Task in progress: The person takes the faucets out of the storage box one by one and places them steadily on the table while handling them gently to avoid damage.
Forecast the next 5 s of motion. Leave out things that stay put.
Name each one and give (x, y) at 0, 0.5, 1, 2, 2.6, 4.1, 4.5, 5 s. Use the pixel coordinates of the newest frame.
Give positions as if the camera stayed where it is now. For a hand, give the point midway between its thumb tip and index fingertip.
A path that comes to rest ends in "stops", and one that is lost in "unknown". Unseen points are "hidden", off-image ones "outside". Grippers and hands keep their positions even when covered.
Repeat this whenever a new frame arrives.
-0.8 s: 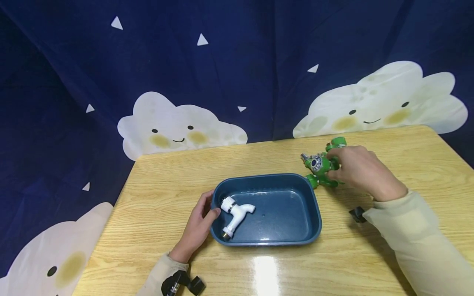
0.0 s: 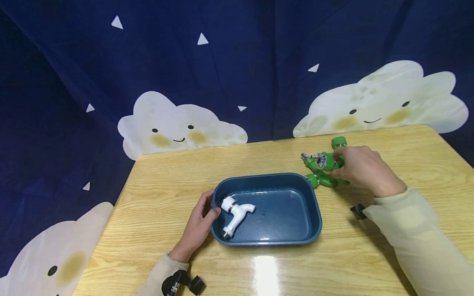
green plastic faucet: (333, 163) (335, 163) (337, 164) (339, 171) (339, 172) (333, 174) stops
right hand: (333, 167) (336, 167) (338, 168) (340, 173) (342, 176) (335, 172) (334, 170) (331, 164)

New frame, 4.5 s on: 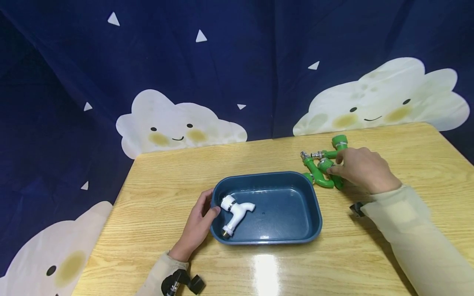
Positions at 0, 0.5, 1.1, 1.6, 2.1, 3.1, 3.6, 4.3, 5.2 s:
right hand: (334, 169) (331, 163) (326, 164) (323, 162) (319, 160) (292, 169) (281, 174) (266, 180) (247, 202)

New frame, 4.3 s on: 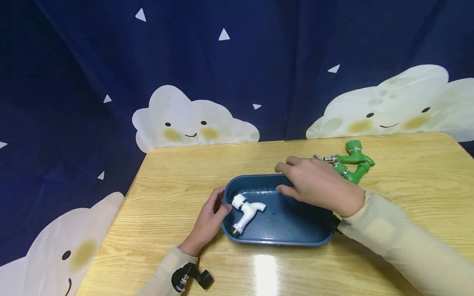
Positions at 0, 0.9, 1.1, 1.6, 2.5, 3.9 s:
right hand: (280, 181) (260, 201) (258, 205) (255, 209) (254, 210) (250, 219)

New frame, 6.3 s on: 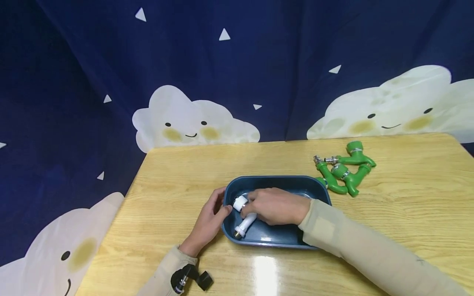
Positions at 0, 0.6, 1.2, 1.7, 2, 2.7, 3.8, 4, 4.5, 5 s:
white plastic faucet: (248, 214) (249, 215) (248, 214) (248, 213) (248, 212) (249, 209) (255, 201) (257, 198) (262, 192) (268, 188)
right hand: (251, 216) (251, 217) (251, 217) (251, 215) (251, 215) (252, 211) (259, 203) (262, 200) (267, 195) (274, 192)

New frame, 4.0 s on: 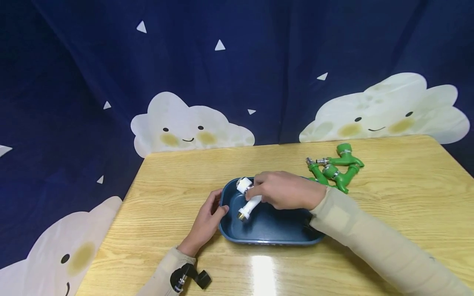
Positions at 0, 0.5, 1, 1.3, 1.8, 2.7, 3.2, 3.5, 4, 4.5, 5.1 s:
white plastic faucet: (253, 197) (257, 191) (263, 188) (267, 186) (275, 184) (289, 183) (299, 182) (304, 183) (312, 184) (319, 184) (326, 182)
right hand: (257, 199) (262, 194) (268, 191) (273, 191) (280, 188) (294, 186) (305, 186) (311, 187) (317, 189) (321, 189) (331, 188)

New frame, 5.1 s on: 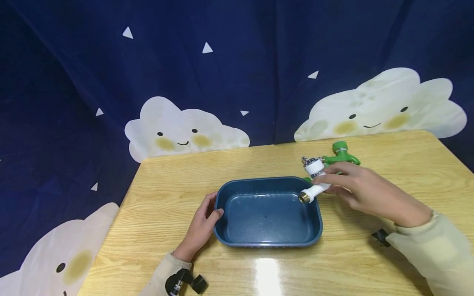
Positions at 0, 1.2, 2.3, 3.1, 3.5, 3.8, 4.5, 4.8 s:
white plastic faucet: (319, 183) (342, 165) (359, 164) (364, 166) (367, 170) (368, 172) (369, 175) (369, 176)
right hand: (325, 188) (346, 172) (362, 170) (369, 171) (371, 175) (372, 176) (372, 179) (371, 180)

